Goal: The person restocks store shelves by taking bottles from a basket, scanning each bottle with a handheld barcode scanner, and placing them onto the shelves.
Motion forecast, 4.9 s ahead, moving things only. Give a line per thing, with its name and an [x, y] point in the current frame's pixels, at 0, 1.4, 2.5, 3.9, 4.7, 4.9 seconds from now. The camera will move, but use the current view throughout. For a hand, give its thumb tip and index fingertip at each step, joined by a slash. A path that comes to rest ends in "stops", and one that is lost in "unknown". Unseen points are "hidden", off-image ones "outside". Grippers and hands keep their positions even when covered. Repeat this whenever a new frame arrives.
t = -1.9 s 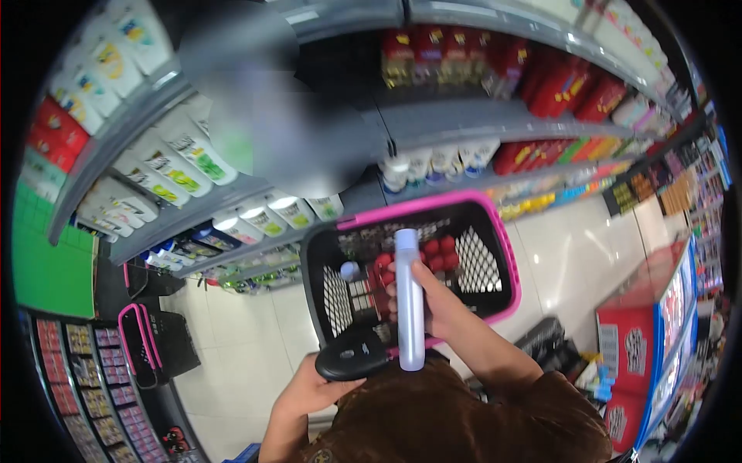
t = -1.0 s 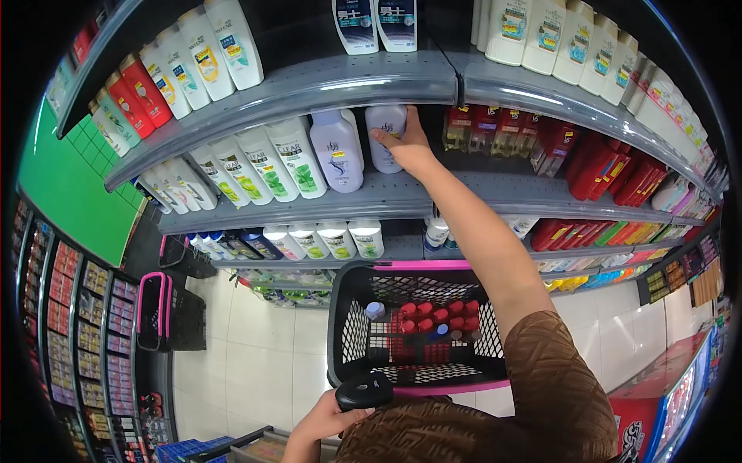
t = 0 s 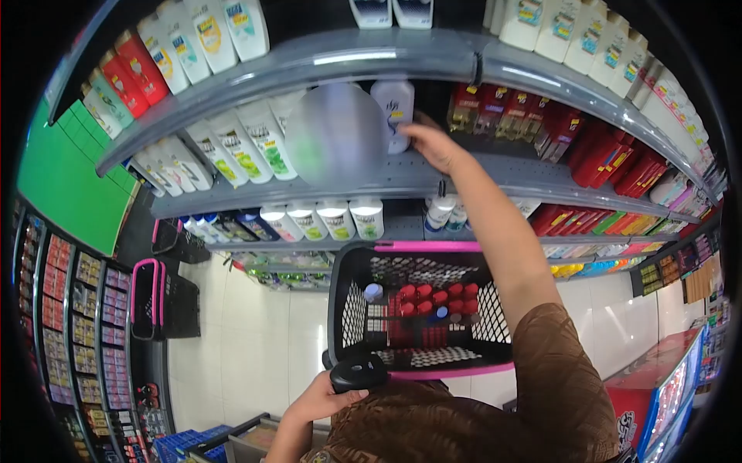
black handheld barcode scanner: [358, 373] [261, 341] [386, 389] [302, 367] [341, 370] [348, 369]
lavender shampoo bottle: [373, 294] [353, 304] [424, 348] [388, 125] stops
left hand: [367, 395]/[366, 384] [264, 359]/[269, 350] [376, 406]/[384, 376] [312, 389]/[313, 375] [353, 393]/[352, 383] [362, 394]/[359, 376]
right hand: [402, 127]/[400, 113] [378, 315]/[392, 296] [438, 337]/[402, 331] [376, 153]/[416, 123] [383, 166]/[403, 123] [384, 156]/[408, 107]

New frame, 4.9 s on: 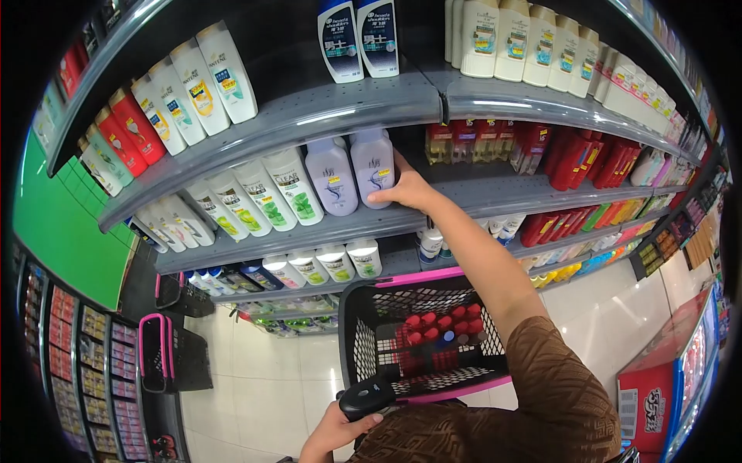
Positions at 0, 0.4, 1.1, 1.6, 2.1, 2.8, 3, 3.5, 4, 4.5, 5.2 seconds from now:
black handheld barcode scanner: [365, 397] [368, 395] [367, 399] [327, 405] [358, 389] [406, 383] [435, 374] [445, 371] [426, 377] [346, 387] [355, 383]
black rectangular pocket device: hidden hidden hidden hidden hidden hidden hidden hidden hidden [318, 416] [329, 389]
left hand: [382, 418]/[377, 402] [386, 413]/[380, 404] [386, 418]/[378, 405] [331, 427]/[334, 411] [345, 424]/[357, 390] [316, 428]/[311, 424] [335, 438]/[334, 437] [369, 437]/[366, 431] [347, 461]/[344, 456] [297, 407]/[308, 408] [350, 401]/[339, 370]
right hand: [372, 199]/[387, 149] [372, 192]/[370, 151] [372, 192]/[372, 154] [402, 220]/[421, 195] [336, 407]/[348, 388] [390, 400]/[400, 384] [424, 391]/[429, 379] [438, 387]/[442, 387] [423, 393]/[427, 393] [337, 416]/[337, 402] [338, 401]/[343, 389]

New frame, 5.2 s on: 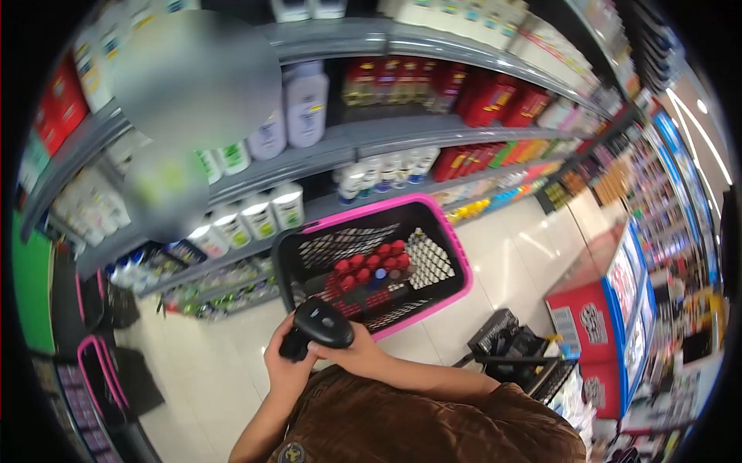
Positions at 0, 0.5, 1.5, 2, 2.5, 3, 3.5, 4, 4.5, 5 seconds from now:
black handheld barcode scanner: [323, 324] [362, 301] [441, 300] [434, 305] [437, 281] [457, 291] [465, 301] [461, 286] [410, 288] [329, 349]
blue shampoo bottle: [379, 275] [379, 275] [379, 275] [379, 275] [379, 275] [379, 275] [379, 276] [390, 275] [330, 308] [248, 314]
black rectangular pocket device: [296, 341] [340, 324] hidden hidden [336, 380] hidden hidden hidden hidden hidden
left hand: [322, 347]/[299, 318] [356, 334]/[337, 309] [377, 381]/[368, 373] [319, 390]/[304, 382] [334, 395]/[331, 387] [361, 286]/[354, 273] [386, 279]/[381, 263] [393, 275]/[387, 259] [307, 268]/[337, 274] [255, 286]/[286, 274]
right hand: [313, 348]/[312, 336] [358, 324]/[357, 310] [443, 321]/[444, 312] [431, 320]/[430, 312] [434, 294]/[432, 291] [449, 302]/[448, 303] [458, 310]/[457, 310] [455, 296]/[452, 293] [397, 305]/[396, 303] [319, 368]/[319, 345]

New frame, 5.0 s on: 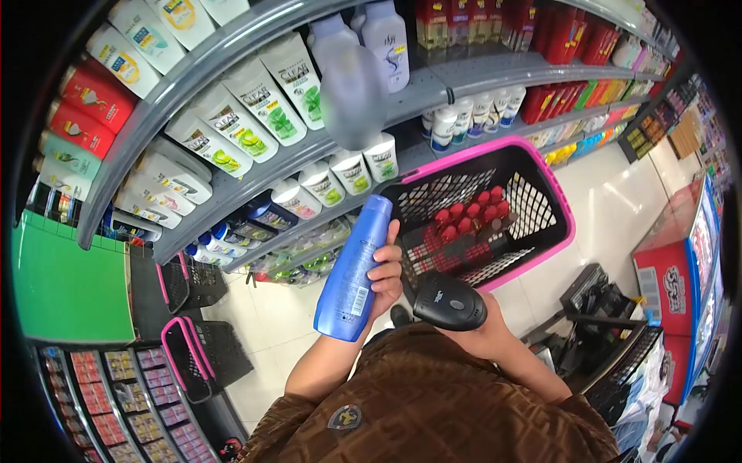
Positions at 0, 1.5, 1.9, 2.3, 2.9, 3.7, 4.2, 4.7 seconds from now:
black handheld barcode scanner: [449, 303] [556, 214] [536, 196] hidden hidden hidden hidden [413, 253]
blue shampoo bottle: [354, 272] [522, 215] [531, 225] [520, 241] [419, 296] [353, 287] [410, 254] [451, 46]
left hand: [363, 240]/[399, 223] [535, 222]/[513, 204] [535, 231]/[522, 222] [526, 245]/[506, 231] [413, 305]/[408, 273] [344, 296]/[356, 267] [390, 256]/[394, 237] [439, 292]/[417, 278]
right hand: [437, 326]/[438, 300] [552, 248]/[543, 218] [552, 217]/[530, 200] [528, 234]/[504, 238] [386, 75]/[376, 42] [384, 75]/[385, 38] [418, 293]/[409, 256] [450, 73]/[442, 45]

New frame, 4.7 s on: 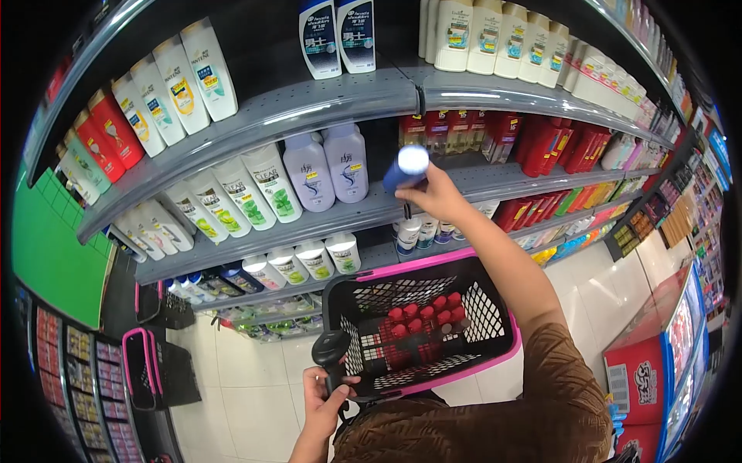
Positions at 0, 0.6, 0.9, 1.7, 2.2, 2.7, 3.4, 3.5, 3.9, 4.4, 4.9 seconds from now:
black handheld barcode scanner: [330, 352] [339, 356] [347, 351] [375, 355] [337, 386] [385, 352] [490, 363] [484, 371] [452, 396] [362, 403] [344, 400]
blue shampoo bottle: [406, 169] [381, 156] stops
brown shampoo bottle: [445, 330] [445, 330] [445, 330] [445, 330] [442, 330] [462, 324] [502, 328] [505, 333] [488, 351] [425, 361] [443, 172]
left hand: [346, 387]/[328, 373] [354, 391]/[335, 378] [354, 387]/[337, 370] [382, 370]/[377, 360] [357, 401]/[352, 390] [408, 363]/[398, 356] [497, 381]/[490, 350] [494, 396]/[487, 369] [455, 415]/[448, 399] [365, 427]/[363, 408] [353, 420]/[347, 407]
right hand: [399, 197]/[401, 165] [377, 180]/[383, 159] [377, 187]/[382, 162] [440, 380]/[442, 371] [444, 337]/[443, 327] [487, 306]/[488, 314] [509, 320]/[478, 313] [514, 325]/[476, 319] [494, 346]/[458, 332] [435, 347]/[408, 346] [417, 187]/[451, 162]

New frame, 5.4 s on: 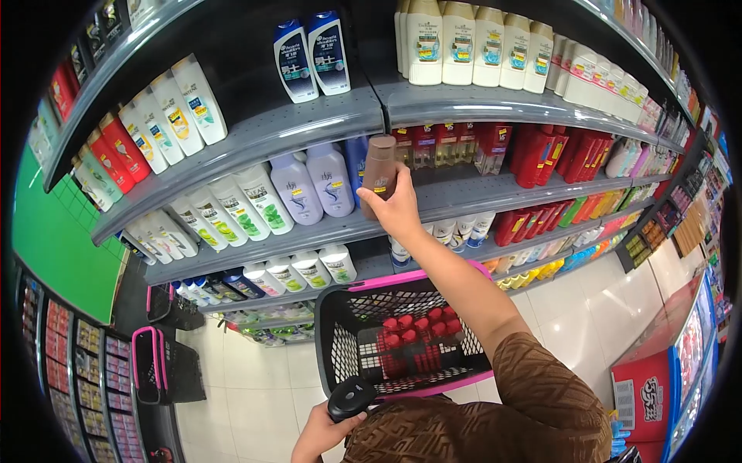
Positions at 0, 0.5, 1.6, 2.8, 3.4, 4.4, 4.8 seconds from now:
black handheld barcode scanner: [351, 398] [344, 407] [344, 409] [367, 405] [357, 401] [375, 397] [353, 371]
brown shampoo bottle: [378, 177] [362, 179] [365, 178] [362, 167] stops
brown shampoo bottle: [457, 338] [457, 338] [457, 338] hidden hidden [449, 342] [429, 345]
left hand: [365, 415]/[356, 408] [357, 424]/[352, 415] [357, 424]/[355, 413] [379, 423]/[374, 414] [369, 418]/[366, 406] [387, 414]/[379, 406] [370, 383]/[368, 378]
right hand: [362, 193]/[391, 162] [348, 197]/[379, 162] [360, 206]/[373, 161] [362, 192]/[369, 148] [359, 185]/[360, 150] [450, 344]/[455, 339] [462, 325]/[441, 315]

